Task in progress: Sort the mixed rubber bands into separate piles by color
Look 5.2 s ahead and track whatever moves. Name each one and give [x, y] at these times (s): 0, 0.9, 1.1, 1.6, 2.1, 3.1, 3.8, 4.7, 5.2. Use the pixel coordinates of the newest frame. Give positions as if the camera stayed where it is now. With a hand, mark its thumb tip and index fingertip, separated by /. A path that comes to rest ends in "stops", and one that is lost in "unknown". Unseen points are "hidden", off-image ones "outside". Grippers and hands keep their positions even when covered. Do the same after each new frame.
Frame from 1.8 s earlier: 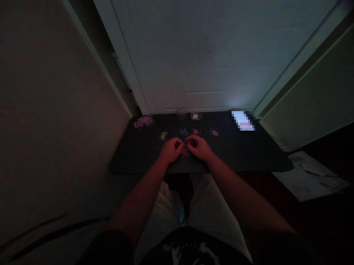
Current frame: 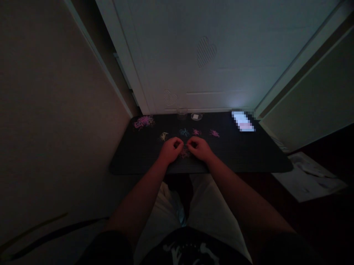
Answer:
blue rubber band: [185, 144] [186, 143] [189, 139] [185, 131] hidden hidden hidden hidden hidden
pink rubber band: hidden hidden hidden hidden hidden hidden [184, 141] [187, 139] [192, 133]
right hand: [189, 146]/[188, 147] [190, 143]/[189, 144] [191, 139]/[189, 140] [188, 130]/[185, 130] [195, 147]/[191, 146] [193, 146]/[191, 147] [184, 143]/[186, 146] [187, 139]/[188, 144] [192, 134]/[194, 140]

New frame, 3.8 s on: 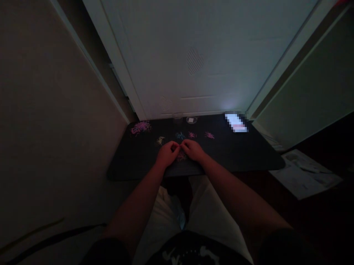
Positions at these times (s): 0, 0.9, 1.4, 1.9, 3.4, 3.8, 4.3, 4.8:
pink rubber band: [181, 145] [184, 143] [188, 137] [190, 135] hidden hidden hidden hidden
right hand: [181, 146]/[183, 150] [183, 143]/[185, 147] [188, 137]/[190, 143] [189, 135]/[192, 142] [182, 146]/[185, 150] [185, 141]/[187, 147] [183, 147]/[181, 147] [184, 145]/[185, 146]

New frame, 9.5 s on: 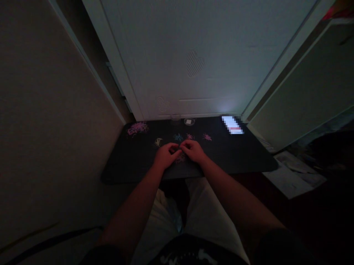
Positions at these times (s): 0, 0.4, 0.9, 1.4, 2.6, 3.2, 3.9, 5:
blue rubber band: hidden hidden hidden [181, 147] [180, 147] [181, 147] [181, 148] [183, 138]
right hand: [182, 147]/[181, 149] [183, 147]/[182, 149] [181, 148]/[180, 149] [183, 148]/[182, 150] [183, 149]/[182, 150] [183, 148]/[182, 149] [182, 147]/[182, 149] [185, 138]/[183, 139]

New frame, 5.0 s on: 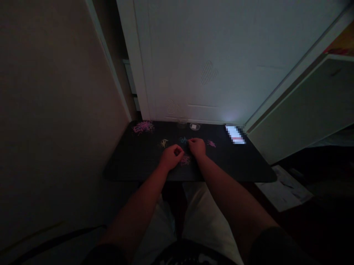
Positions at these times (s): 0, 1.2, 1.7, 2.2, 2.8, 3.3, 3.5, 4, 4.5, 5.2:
right hand: [190, 141]/[187, 143] [182, 135]/[179, 132] [194, 129]/[184, 127] [177, 135]/[175, 137] [180, 133]/[177, 136] [194, 154]/[188, 150] [192, 157]/[187, 151] [191, 157]/[190, 158] [191, 155]/[191, 157] [191, 153]/[190, 154]

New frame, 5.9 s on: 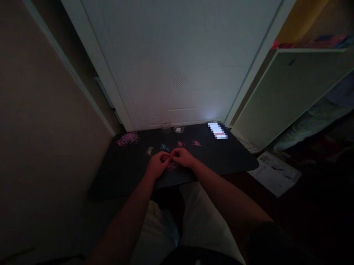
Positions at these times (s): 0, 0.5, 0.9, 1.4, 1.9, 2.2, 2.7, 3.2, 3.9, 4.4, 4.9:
pink rubber band: hidden hidden hidden [171, 155] [172, 155] [172, 155] [173, 157] [177, 151] [173, 155] [178, 146] hidden
right hand: [172, 159]/[171, 159] [177, 157]/[176, 158] [181, 155]/[178, 156] [174, 157]/[173, 157] [174, 158]/[173, 157] [174, 157]/[174, 158] [174, 158]/[173, 158] [179, 152]/[179, 153] [175, 157]/[174, 158] [177, 153]/[177, 155] [177, 153]/[178, 155]

